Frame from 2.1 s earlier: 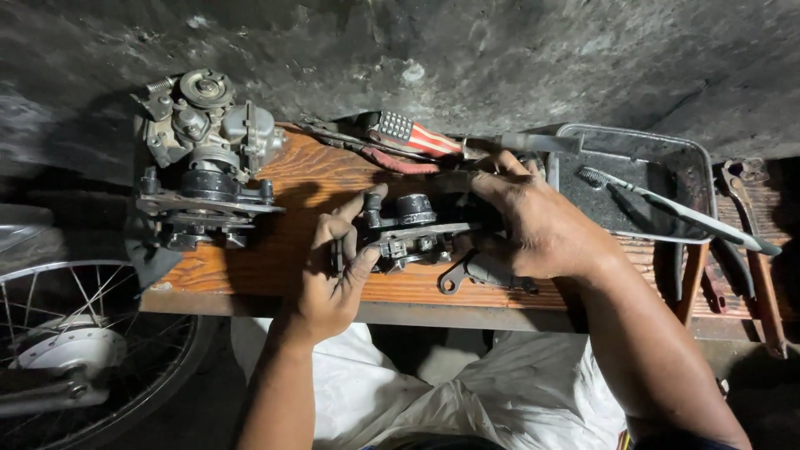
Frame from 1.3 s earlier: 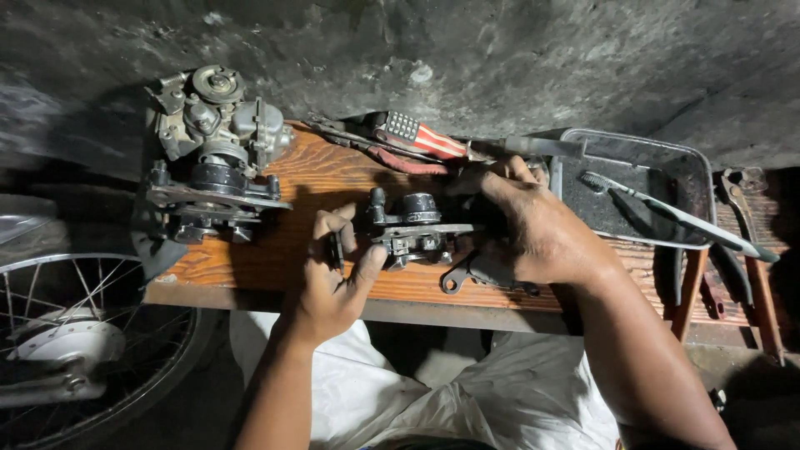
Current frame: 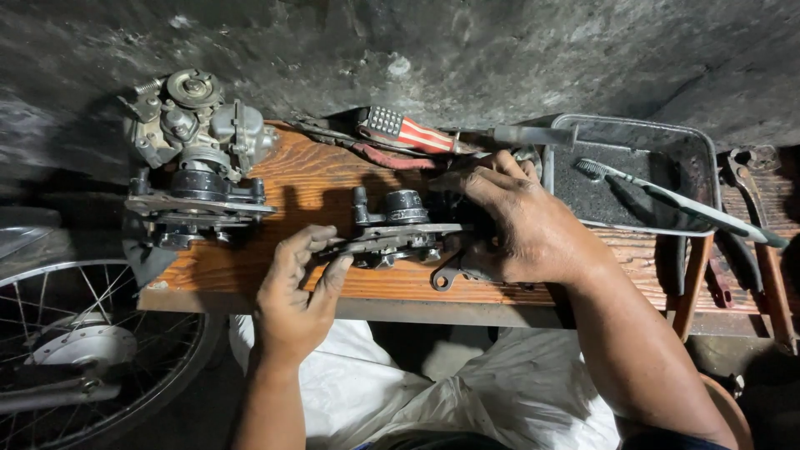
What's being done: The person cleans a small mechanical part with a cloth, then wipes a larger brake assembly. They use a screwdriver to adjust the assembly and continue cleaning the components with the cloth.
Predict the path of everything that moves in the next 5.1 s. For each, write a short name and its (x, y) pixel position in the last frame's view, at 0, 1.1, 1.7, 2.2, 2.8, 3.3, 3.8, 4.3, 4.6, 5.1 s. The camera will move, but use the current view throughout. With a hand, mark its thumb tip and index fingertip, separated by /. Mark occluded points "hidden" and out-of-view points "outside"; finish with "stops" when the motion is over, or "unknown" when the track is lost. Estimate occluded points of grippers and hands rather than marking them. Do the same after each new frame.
grey grooved brake pad: (365, 244) (392, 239) (392, 238) (390, 238) (396, 240) (397, 240) (402, 239) stops
left hand: (342, 258)/(328, 228) (369, 256)/(356, 250) (354, 250)/(342, 236) (349, 253)/(339, 228) (353, 253)/(338, 223) (354, 251)/(343, 220) (354, 252)/(344, 224) (362, 250)/(357, 247) (362, 251)/(355, 256) (361, 250)/(358, 250)
right hand: (469, 259)/(463, 218) (471, 257)/(457, 212) (469, 259)/(455, 212) (470, 258)/(456, 211) (475, 258)/(455, 212) (467, 258)/(462, 221) (467, 257)/(462, 220) (462, 250)/(469, 217) (453, 246)/(465, 218) (459, 250)/(467, 217)

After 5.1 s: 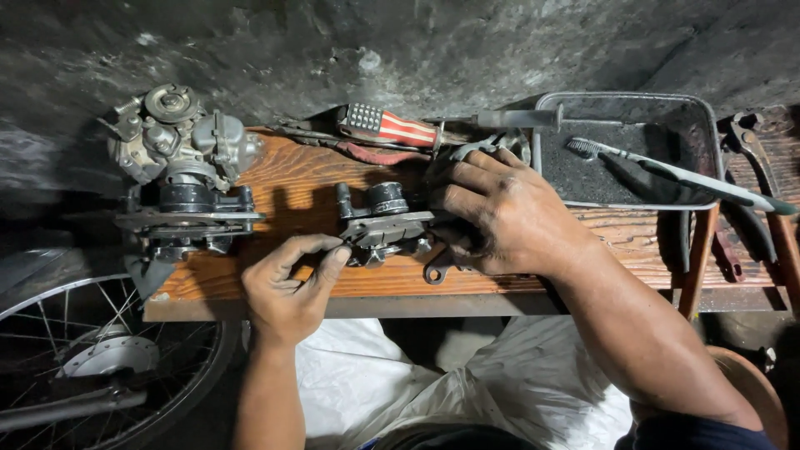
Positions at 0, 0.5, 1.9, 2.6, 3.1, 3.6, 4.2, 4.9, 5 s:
black brake caliper with metal bracket: (386, 221) (385, 222) (386, 226) (386, 224) (385, 223) (381, 225) (381, 225) (396, 221) (408, 219)
left hand: (343, 249)/(339, 249) (348, 256)/(344, 254) (356, 259)/(345, 270) (352, 259)/(341, 270) (351, 257)/(334, 277) (351, 254)/(335, 266) (353, 255)/(333, 262) (383, 235)/(393, 163) (394, 226)/(393, 182)
right hand: (443, 242)/(447, 207) (445, 227)/(447, 204) (445, 225)/(443, 203) (445, 237)/(440, 209) (444, 241)/(441, 211) (441, 239)/(434, 206) (423, 224)/(430, 209) (433, 220)/(427, 199) (434, 218)/(426, 195)

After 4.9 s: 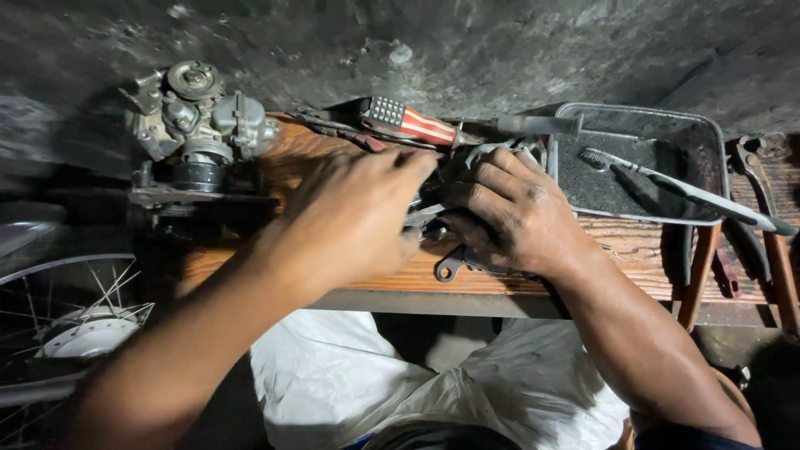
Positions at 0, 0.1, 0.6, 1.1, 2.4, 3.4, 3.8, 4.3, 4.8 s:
black brake caliper with metal bracket: (419, 215) (429, 215) (411, 199) (378, 195) (405, 192) (390, 190) (390, 193) (383, 196) (382, 196)
grey grooved brake pad: hidden hidden hidden (386, 203) (415, 197) (399, 195) (398, 200) stops
left hand: (404, 228)/(421, 159) (413, 221)/(416, 178) (411, 227)/(399, 165) (369, 195)/(360, 165) (332, 211)/(374, 178) (339, 231)/(355, 253) (330, 234)/(346, 200) (324, 237)/(341, 197) (412, 235)/(429, 225)
right hand: (454, 217)/(451, 195) (455, 215)/(451, 192) (458, 205)/(456, 172) (434, 233)/(441, 179) (453, 184)/(453, 139) (420, 231)/(421, 196) (418, 238)/(415, 204) (444, 247)/(428, 219) (429, 247)/(408, 220)

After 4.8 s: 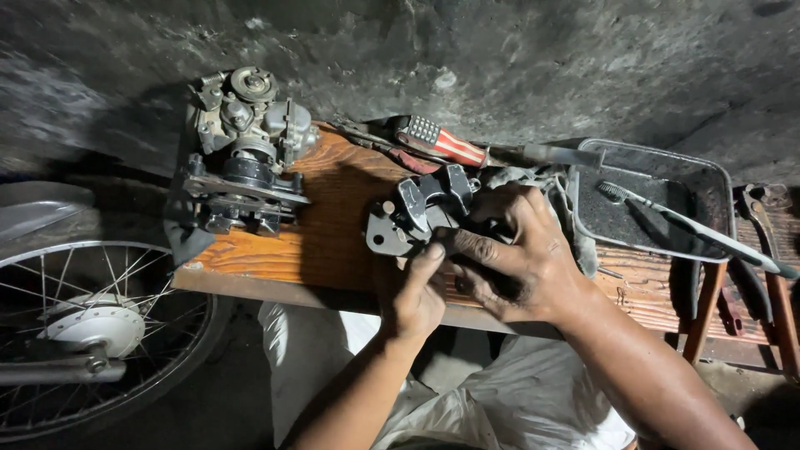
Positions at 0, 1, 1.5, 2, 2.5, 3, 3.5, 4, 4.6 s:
black brake caliper with metal bracket: (422, 212) (417, 223) (423, 226) (432, 233) (433, 235) (435, 233) (430, 228) (431, 226) (427, 232)
grey grooved brake pad: (436, 219) (431, 227) (434, 230) (443, 240) (444, 238) (446, 236) (440, 231) (438, 231) (437, 239)
left hand: (447, 253)/(463, 244) (446, 266)/(443, 258) (441, 256)/(428, 280) (439, 270)/(440, 250) (449, 265)/(456, 269) (466, 256)/(463, 235) (461, 254)/(420, 208) (456, 248)/(451, 231) (454, 259)/(445, 238)
right hand: (466, 266)/(449, 237) (491, 251)/(480, 238) (493, 235)/(500, 215) (487, 236)/(497, 201) (496, 240)/(504, 199) (488, 239)/(504, 203) (518, 235)/(524, 209) (588, 208)/(600, 192) (703, 287)/(728, 286)

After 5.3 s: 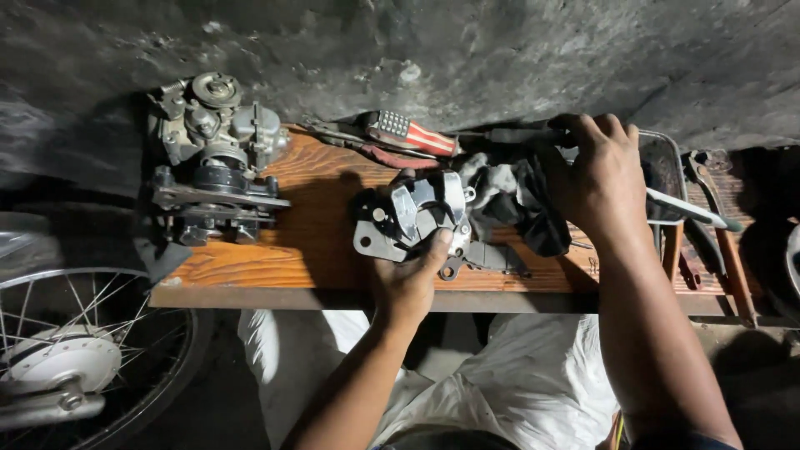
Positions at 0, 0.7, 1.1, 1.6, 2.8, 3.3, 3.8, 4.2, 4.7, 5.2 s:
grey-handled screwdriver: (515, 135) (619, 239) (544, 294) (522, 297) (507, 300) (494, 292) (491, 294) (490, 285) (502, 276) (505, 291)
left hand: (460, 240)/(421, 204) (443, 247)/(434, 222) (444, 251)/(437, 231) (445, 250)/(439, 232) (439, 247)/(433, 229) (441, 246)/(440, 236) (437, 238)/(424, 219) (437, 242)/(439, 245) (441, 237)/(421, 215) (415, 240)/(430, 246)
right hand: (547, 153)/(555, 126) (628, 257)/(688, 228) (536, 312)/(590, 304) (522, 309)/(566, 301) (494, 306)/(521, 284) (480, 289)/(498, 271) (478, 291)/(496, 274) (474, 288)/(496, 268) (489, 282)/(505, 256) (491, 296)/(509, 275)

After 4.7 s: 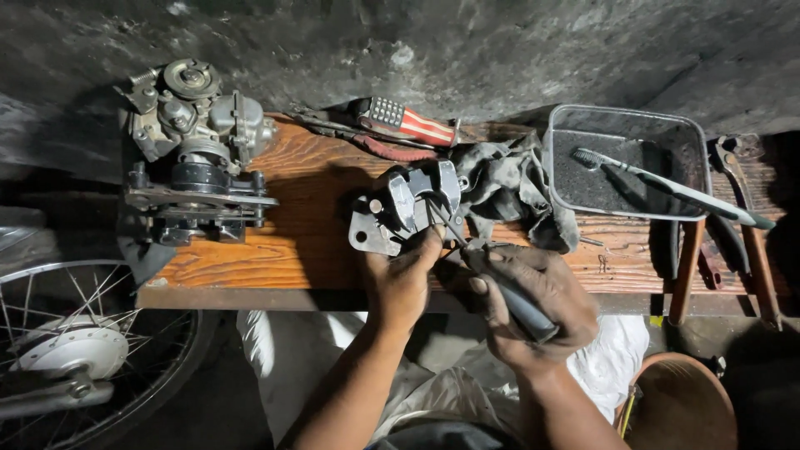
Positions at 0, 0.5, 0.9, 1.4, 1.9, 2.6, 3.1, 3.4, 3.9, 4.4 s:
grey-handled screwdriver: (499, 280) (501, 296) (519, 304) (501, 281) (493, 283) (564, 289) (577, 118) (555, 126) (542, 158) (542, 158)
left hand: (435, 235)/(415, 210) (408, 238)/(424, 243) (414, 236)/(425, 241) (416, 240)/(417, 221) (413, 239)/(434, 242) (411, 254)/(426, 239) (426, 235)/(434, 231) (428, 232)/(436, 236) (413, 246)/(425, 235) (414, 243)/(423, 240)
right hand: (485, 286)/(502, 259) (486, 301)/(506, 280) (504, 307)/(525, 279) (483, 282)/(504, 263) (475, 292)/(496, 264) (555, 295)/(597, 260) (572, 117)/(618, 104) (567, 125)/(622, 98) (500, 294)/(509, 228) (485, 280)/(495, 236)

